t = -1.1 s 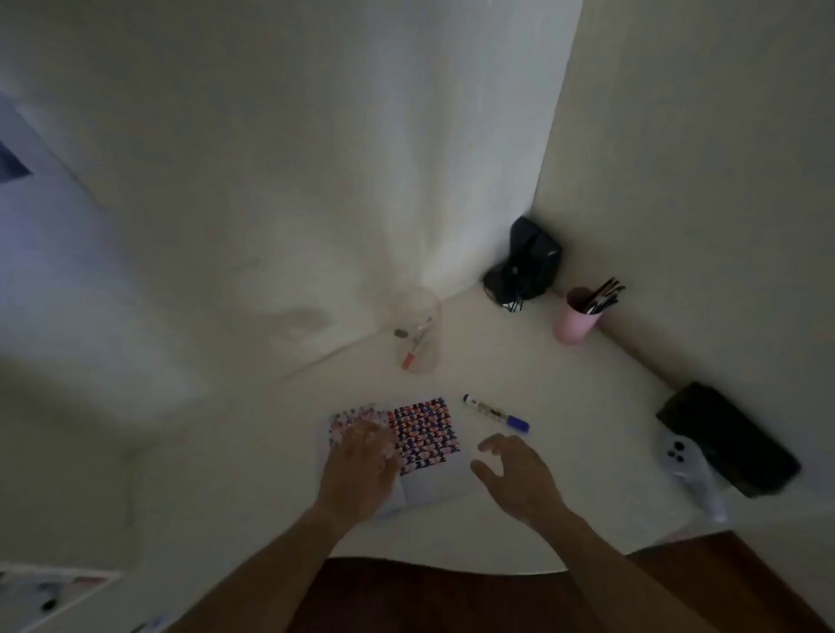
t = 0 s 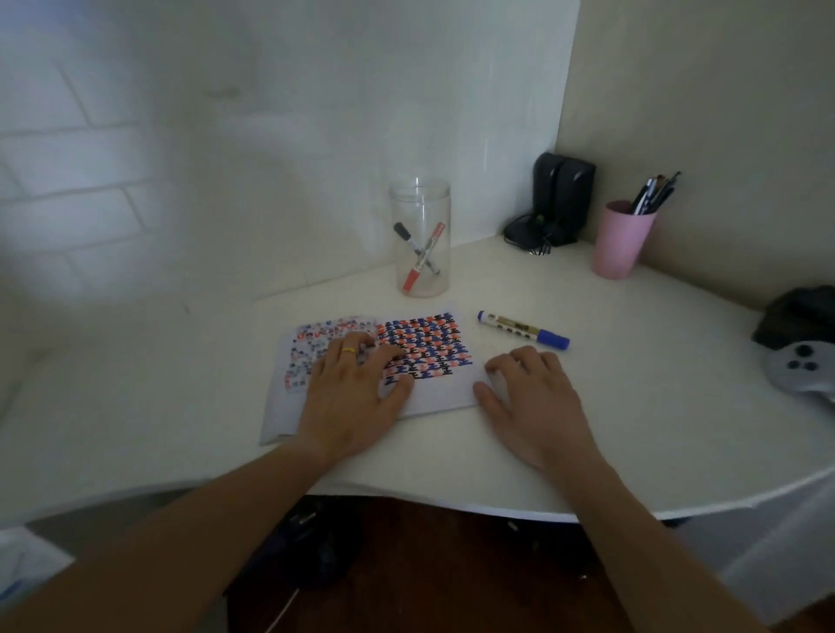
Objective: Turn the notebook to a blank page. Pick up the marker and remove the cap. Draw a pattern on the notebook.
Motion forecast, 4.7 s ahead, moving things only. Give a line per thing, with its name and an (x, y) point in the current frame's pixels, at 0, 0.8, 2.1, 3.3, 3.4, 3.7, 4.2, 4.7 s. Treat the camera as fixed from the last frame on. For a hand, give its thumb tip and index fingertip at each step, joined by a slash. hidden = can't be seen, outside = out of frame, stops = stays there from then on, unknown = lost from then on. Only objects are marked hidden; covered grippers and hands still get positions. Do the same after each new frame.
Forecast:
blue and white marker: (521, 329) (518, 326) (476, 296) (508, 324) (516, 333) (503, 339) stops
blue marker cap: (553, 341) hidden (462, 316) (434, 350) stops
left hand: (407, 376)/(397, 353) (402, 381)/(399, 348) (438, 309)/(428, 337) (425, 348)/(430, 333) stops
right hand: (481, 381)/(491, 367) (537, 333)/(535, 307) (448, 299)/(444, 316) (473, 338)/(470, 338) (477, 347)/(474, 347) (466, 350)/(466, 350) (468, 351)/(468, 352) (474, 352)/(473, 354)

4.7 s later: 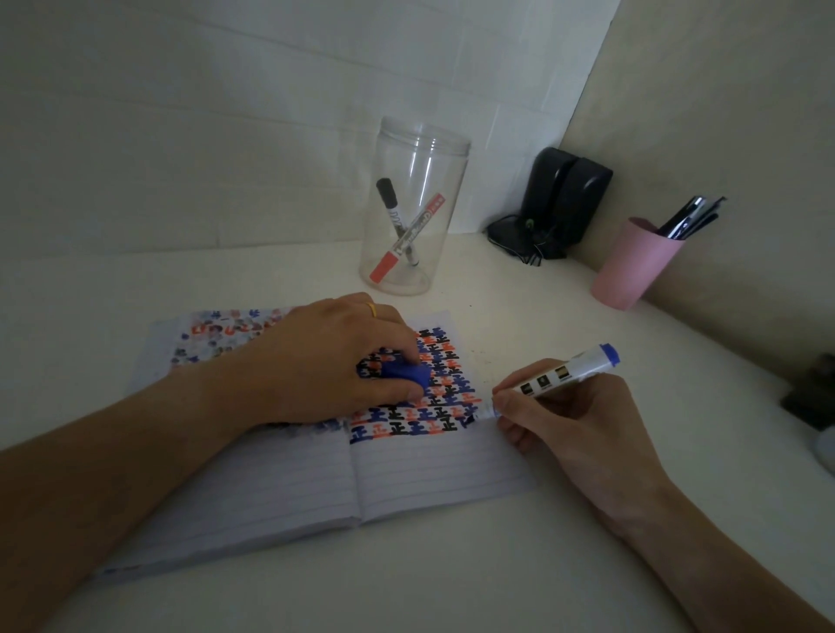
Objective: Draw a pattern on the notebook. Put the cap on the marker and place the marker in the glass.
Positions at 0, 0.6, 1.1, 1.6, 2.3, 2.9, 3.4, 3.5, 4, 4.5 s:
blue and white marker: (545, 381) (539, 389) (560, 370) (535, 305) (484, 317) (472, 313) (446, 346) (451, 354) (504, 162) (421, 154)
blue marker cap: (406, 373) (405, 372) hidden hidden (400, 323) (410, 312) (440, 262) (457, 280) (564, 107) (442, 108)
left hand: (427, 392)/(426, 360) (427, 391)/(426, 361) (428, 391)/(427, 361) (428, 384)/(424, 358) (420, 336)/(415, 317) (426, 302)/(414, 331) (422, 273)/(421, 200) (409, 252)/(422, 207) (368, 280)/(369, 268) (352, 274)/(354, 258)
right hand: (499, 399)/(500, 403) (490, 405)/(492, 406) (511, 383)/(510, 391) (504, 307)/(498, 301) (481, 317)/(471, 313) (482, 315)/(480, 303) (444, 335)/(444, 273) (457, 327)/(465, 248) (517, 162)/(573, 90) (449, 102)/(444, 86)

